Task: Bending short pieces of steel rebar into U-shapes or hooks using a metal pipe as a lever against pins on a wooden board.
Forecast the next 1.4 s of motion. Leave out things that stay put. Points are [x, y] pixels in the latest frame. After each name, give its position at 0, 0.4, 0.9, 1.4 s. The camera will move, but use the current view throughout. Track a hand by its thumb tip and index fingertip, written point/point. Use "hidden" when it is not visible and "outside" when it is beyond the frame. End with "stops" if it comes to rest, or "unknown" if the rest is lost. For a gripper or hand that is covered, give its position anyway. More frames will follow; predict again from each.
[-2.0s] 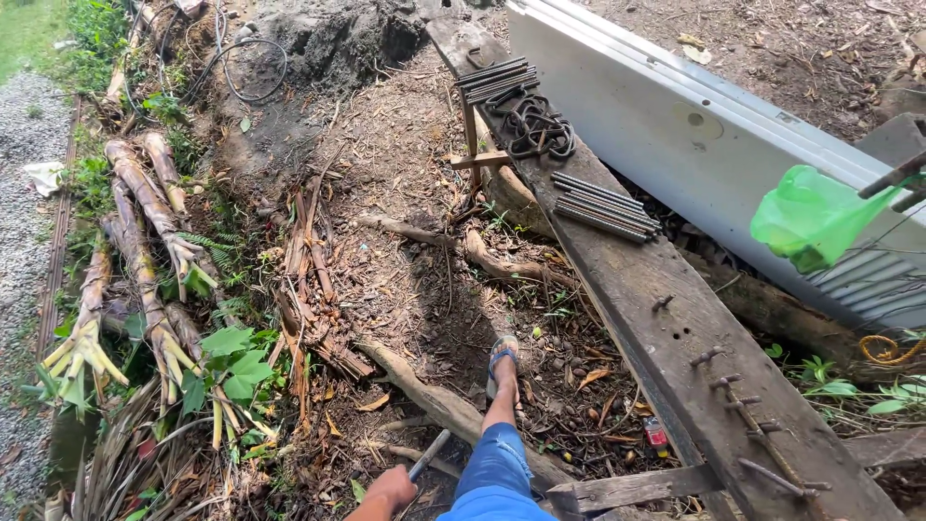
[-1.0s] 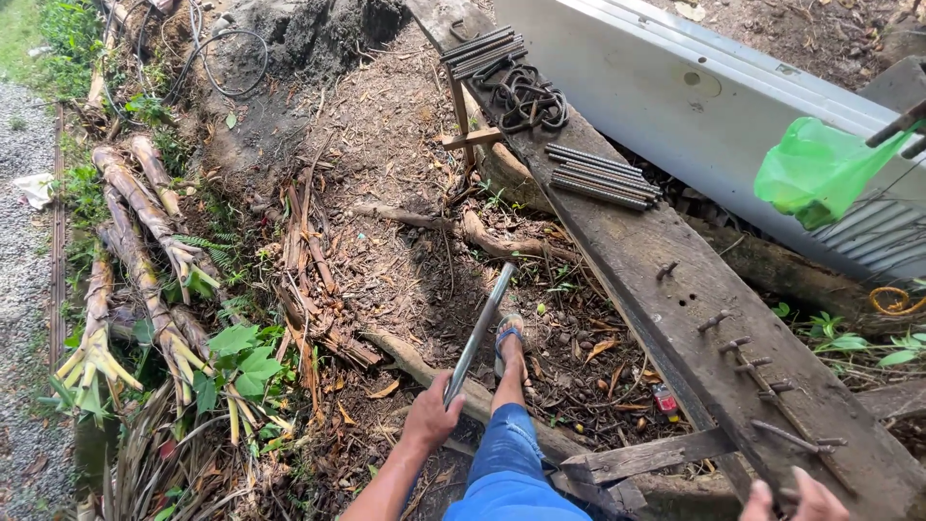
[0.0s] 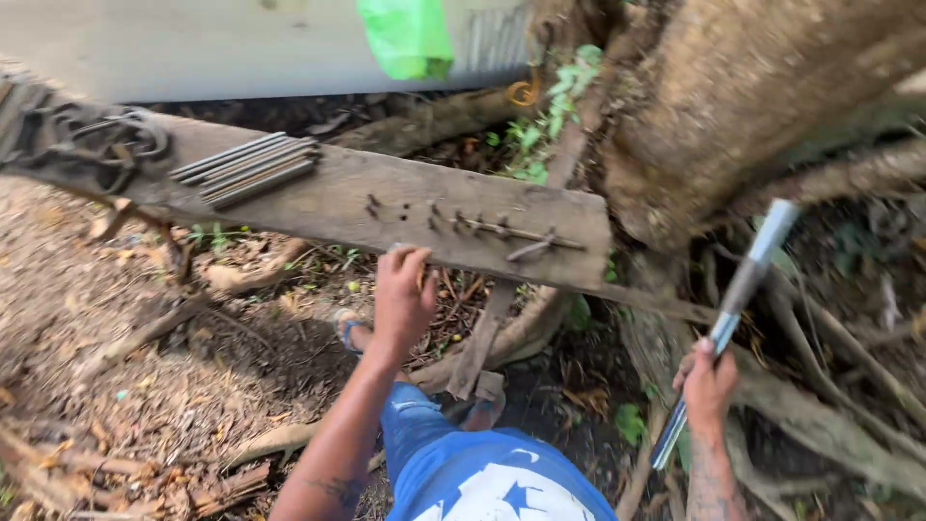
shiny metal pipe: [723, 331] [668, 345] [688, 345] [692, 326]
left hand: [436, 274]/[428, 250] [494, 228]/[505, 210] [501, 230]/[510, 217] [513, 223]/[516, 221]
right hand: [711, 341]/[702, 349] [647, 342]/[669, 356] [659, 339]/[681, 346] [658, 323]/[681, 321]

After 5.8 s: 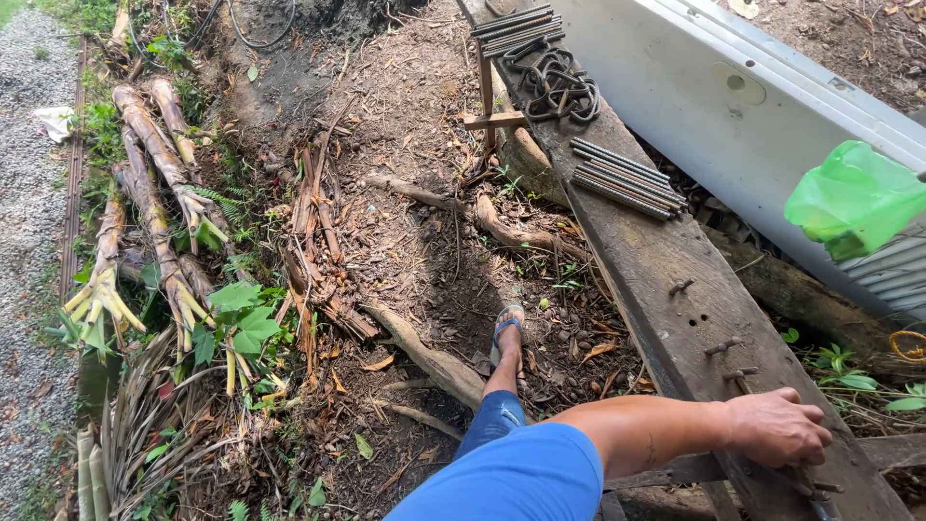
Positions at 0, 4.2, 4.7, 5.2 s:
short rusty rebar piece: [778, 441] hidden hidden [704, 422]
right hand: [815, 494]/[833, 484] outside outside outside

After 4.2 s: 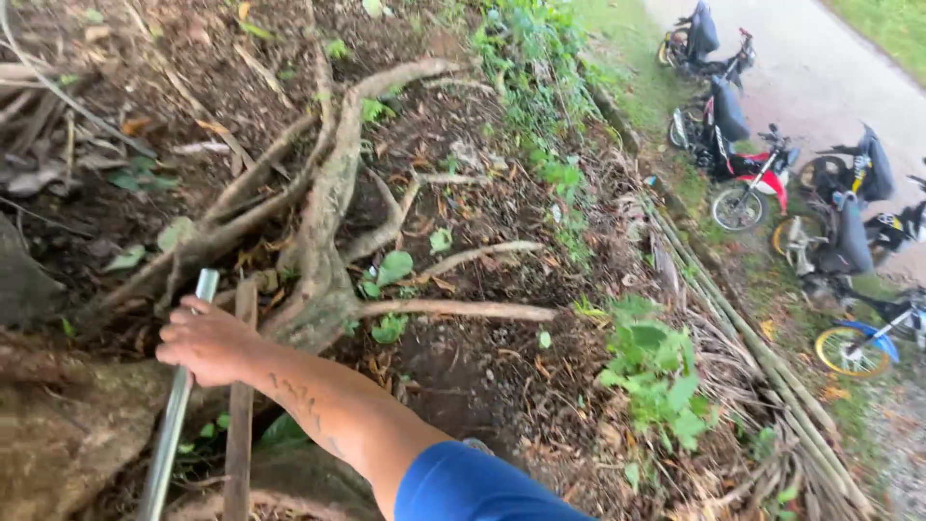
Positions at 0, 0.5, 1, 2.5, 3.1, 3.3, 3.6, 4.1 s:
shiny metal pipe: [175, 405] [164, 410] [140, 444] [204, 381] [216, 386] [214, 391] [228, 384] [247, 412]
right hand: [191, 365]/[179, 365] [195, 357]/[191, 355] [209, 308]/[200, 299] [253, 278]/[261, 273] [263, 281]/[271, 280] [263, 287]/[273, 280] [285, 280]/[295, 277] [351, 327]/[366, 322]

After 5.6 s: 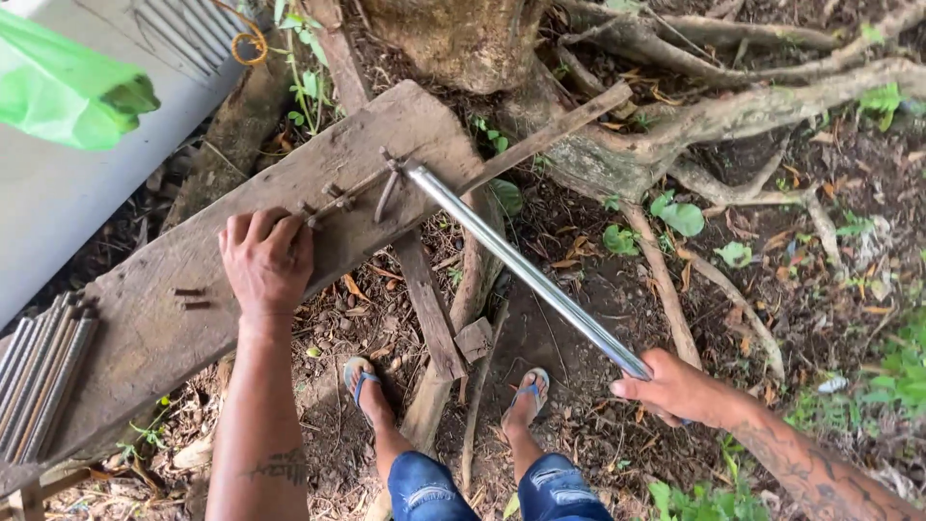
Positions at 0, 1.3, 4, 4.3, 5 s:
shiny metal pipe: [543, 287] [546, 277] hidden [421, 383] [435, 394]
short rusty rebar piece: [362, 185] [365, 181] [405, 163] [408, 166] [457, 117]
left hand: [307, 227]/[301, 223] [663, 336]/[627, 349] unknown
right hand: [616, 391]/[639, 397] [631, 376]/[648, 381] [438, 125]/[444, 125] [442, 159]/[441, 139] [496, 81]/[493, 68]

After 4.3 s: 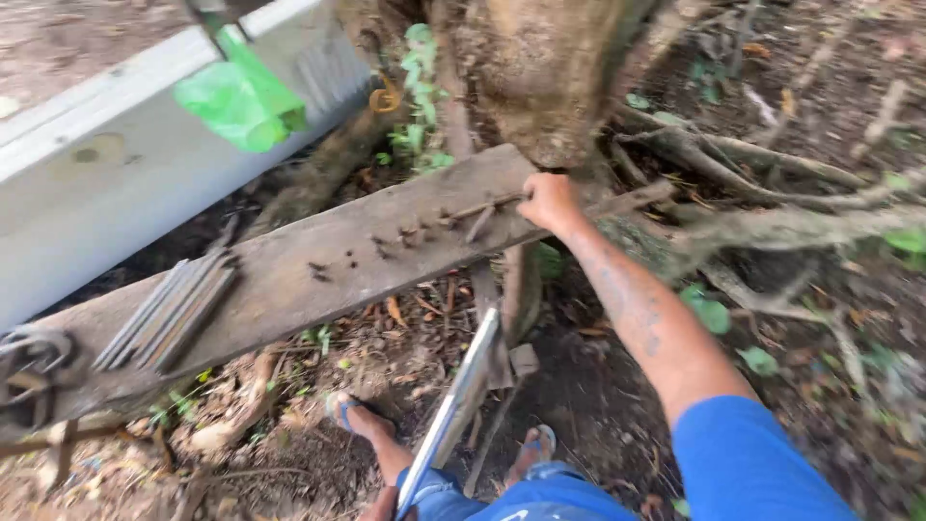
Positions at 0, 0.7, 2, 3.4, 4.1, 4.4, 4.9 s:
shiny metal pipe: [447, 414] [469, 415] [460, 409] [420, 393] [630, 278] [660, 307] [666, 236]
short rusty rebar piece: [499, 201] [559, 164] [490, 169] [491, 199] [474, 198] [470, 197] [478, 193]
left hand: [414, 504]/[405, 486] [445, 511]/[435, 493] [434, 503]/[422, 482] [417, 499]/[401, 487] [445, 234]/[451, 193] [436, 225]/[453, 199] [433, 225]/[458, 194]
right hand: [525, 205]/[527, 190] [591, 148]/[590, 138] [479, 152]/[471, 158] [530, 199]/[527, 190] [625, 320]/[625, 314] [661, 324]/[666, 312] [668, 248]/[664, 232]

